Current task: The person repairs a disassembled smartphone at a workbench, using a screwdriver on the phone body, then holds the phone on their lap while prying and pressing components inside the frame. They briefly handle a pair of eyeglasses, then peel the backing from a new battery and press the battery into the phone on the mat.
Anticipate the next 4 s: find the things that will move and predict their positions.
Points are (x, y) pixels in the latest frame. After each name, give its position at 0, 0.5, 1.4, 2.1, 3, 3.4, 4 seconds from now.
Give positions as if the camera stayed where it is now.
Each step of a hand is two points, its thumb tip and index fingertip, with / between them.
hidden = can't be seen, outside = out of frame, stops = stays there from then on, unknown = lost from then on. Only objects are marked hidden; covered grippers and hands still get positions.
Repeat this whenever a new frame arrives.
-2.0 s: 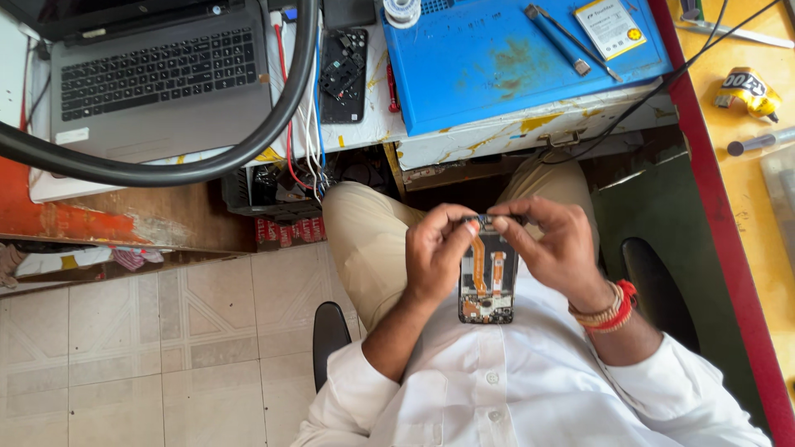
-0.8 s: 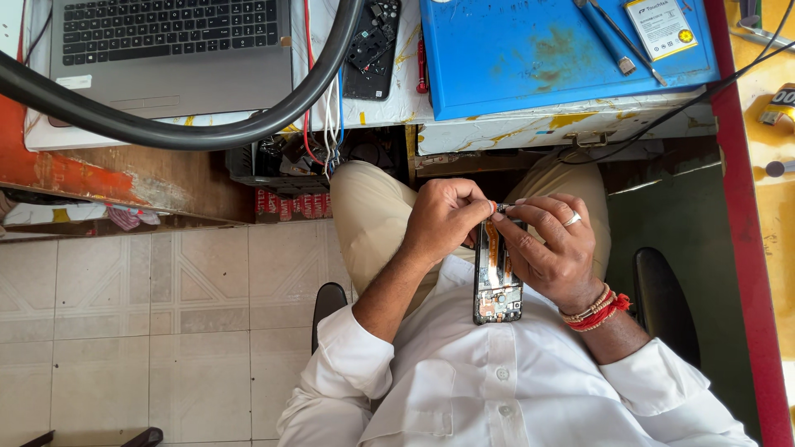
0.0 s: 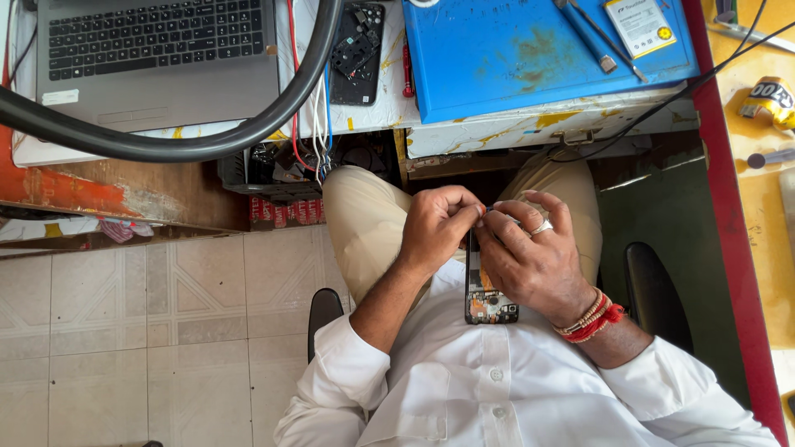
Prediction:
disassembled smartphone with orange flex cables: (486, 276) (492, 265) (492, 266) (491, 268) (494, 269) (490, 267) (485, 249)
left hand: (478, 207)/(482, 215) (478, 206)/(475, 219) (480, 202)/(476, 219) (480, 204)/(478, 221) (487, 204)/(483, 220) (482, 205)/(476, 221) (481, 185)/(483, 189)
right hand: (487, 242)/(477, 224) (492, 225)/(495, 216) (492, 224)/(498, 215) (492, 235)/(484, 225) (495, 226)/(497, 224) (497, 238)/(486, 220) (486, 214)/(481, 204)

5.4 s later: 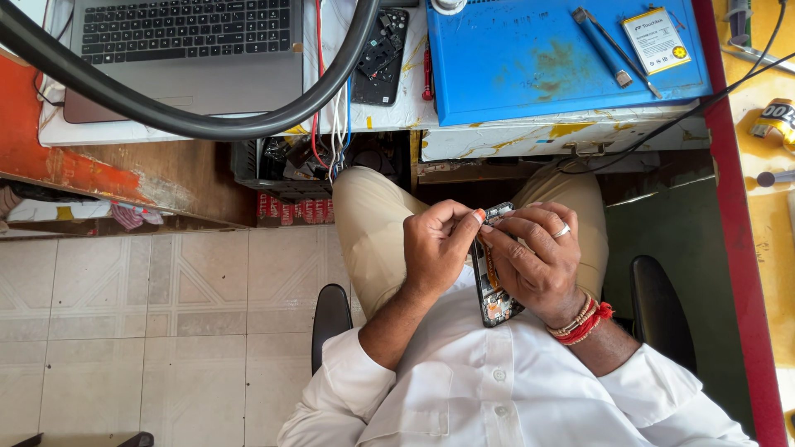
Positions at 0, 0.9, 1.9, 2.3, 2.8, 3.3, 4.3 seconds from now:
disassembled smartphone with orange flex cables: (494, 267) (485, 269) (485, 266) (498, 247) (470, 246) (463, 197) (439, 56)
left hand: (478, 212)/(478, 223) (485, 207)/(484, 218) (487, 205)/(484, 215) (482, 195)/(485, 201) (461, 190)/(467, 194) (460, 217)/(441, 194) (450, 102)/(419, 52)
right hand: (488, 235)/(483, 228) (493, 233)/(483, 229) (495, 228)/(487, 225) (504, 208)/(507, 201) (503, 212)/(500, 203) (503, 180)/(501, 173) (505, 78)/(498, 97)

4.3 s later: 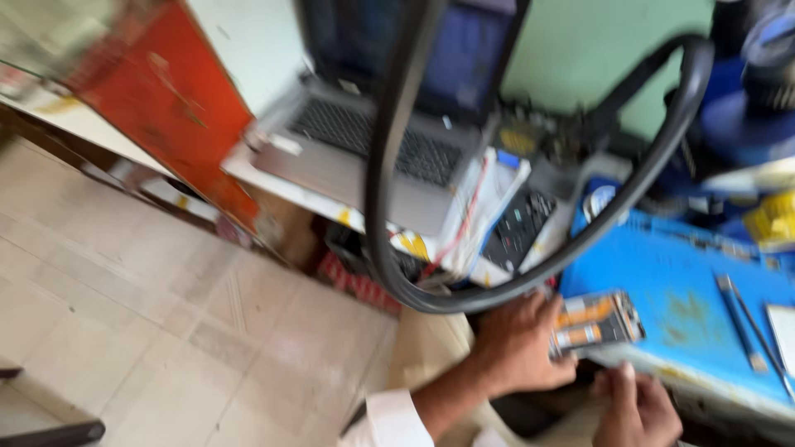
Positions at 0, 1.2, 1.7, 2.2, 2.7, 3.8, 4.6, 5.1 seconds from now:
disassembled smartphone with orange flex cables: (581, 325) (657, 322) (670, 333) (679, 348) (662, 354) stops
left hand: (571, 363)/(557, 299) (635, 347)/(640, 292) (658, 359)/(670, 298) (673, 388)/(680, 337) outside outside outside outside
right hand: (632, 356)/(615, 364) outside outside outside outside outside outside outside

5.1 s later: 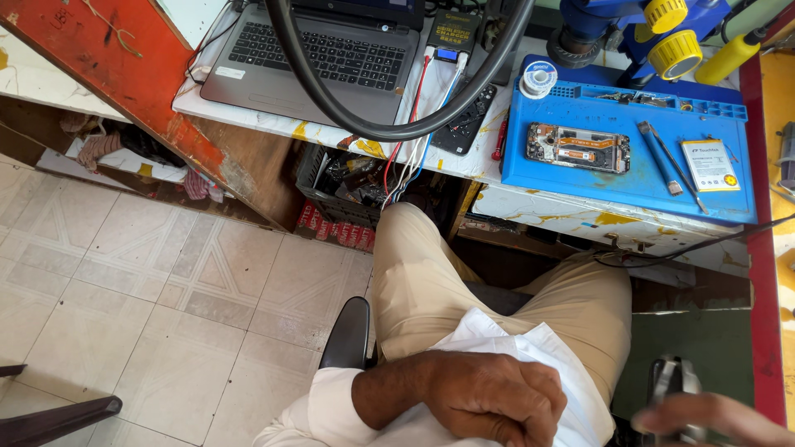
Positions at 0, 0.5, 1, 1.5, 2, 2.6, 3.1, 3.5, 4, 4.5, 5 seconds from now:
disassembled smartphone with orange flex cables: (578, 148) (578, 148) (578, 148) (578, 148) (570, 153) (504, 214) (502, 229) (500, 232) (491, 232) stops
black-framed eyeglasses: (672, 395) (530, 378) (518, 399) stops
left hand: outside (487, 341)/(493, 330) (504, 318)/(501, 308) (503, 293)/(499, 283) (500, 278)/(505, 259) (482, 194)/(526, 167) (476, 199)/(535, 188) (476, 202)/(530, 191) (464, 205)/(516, 199) stops
right hand: outside outside/(503, 435) (570, 275)/(577, 236) (588, 173)/(594, 100) (571, 185)/(615, 111) (535, 267)/(581, 224) (539, 277)/(557, 266) (538, 275)/(542, 264) (534, 274)/(520, 264) (531, 277)/(523, 268) (538, 288)/(521, 269)

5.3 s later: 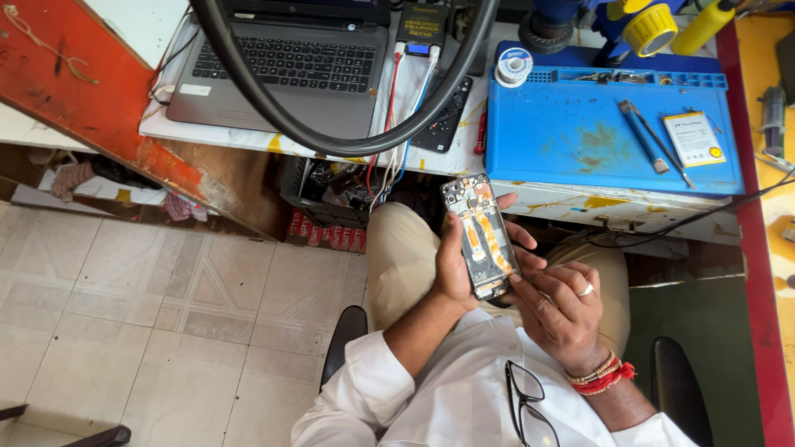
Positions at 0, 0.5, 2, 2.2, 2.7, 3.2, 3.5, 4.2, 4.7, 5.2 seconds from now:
disassembled smartphone with orange flex cables: (481, 237) (494, 264) (494, 272) (493, 269) (504, 277) (498, 273) (486, 262) (490, 269) (488, 266) (481, 260)
left hand: (445, 213)/(509, 198) (456, 231)/(508, 214) (461, 235)/(517, 230) (457, 230)/(514, 222) (473, 234)/(534, 233) (466, 229)/(528, 226) (449, 224)/(510, 212) (453, 230)/(522, 221) (449, 227)/(516, 216) (440, 224)/(503, 209)
right hand: (516, 294)/(514, 276) (500, 260)/(507, 236) (508, 261)/(501, 250) (516, 257)/(513, 248) (541, 251)/(552, 246) (563, 264)/(568, 258) (554, 286)/(558, 280) (526, 260)/(519, 267) (525, 276)/(519, 279) (524, 285)/(518, 283)

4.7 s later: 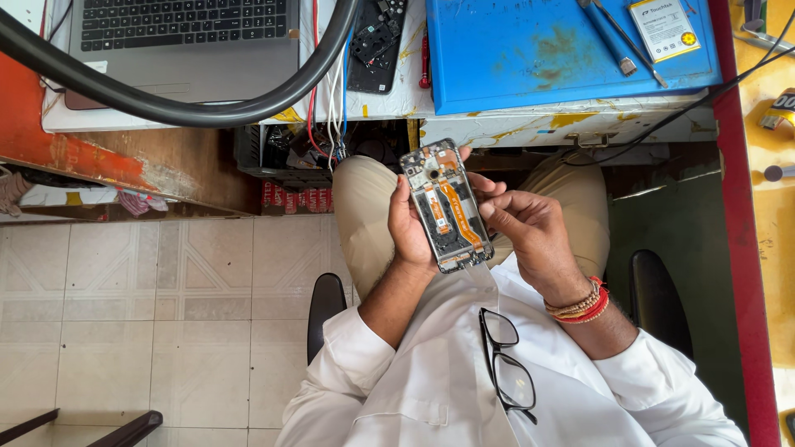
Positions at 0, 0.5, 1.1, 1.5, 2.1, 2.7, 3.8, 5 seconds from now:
disassembled smartphone with orange flex cables: (446, 206) (438, 201) (434, 194) (427, 193) (424, 193) (430, 195) (436, 192) (414, 182)
left hand: (396, 173)/(467, 147) (386, 171)/(453, 141) (380, 170)/(441, 131) (374, 178)/(434, 128) (368, 176)/(428, 129) (378, 181)/(433, 129) (383, 168)/(439, 131) (359, 170)/(417, 119)
right hand: (487, 210)/(481, 214) (487, 219)/(481, 217) (493, 217)/(481, 216) (489, 222)/(478, 214) (487, 233)/(493, 212) (502, 228)/(493, 224) (498, 235)/(477, 225) (488, 226)/(492, 223)

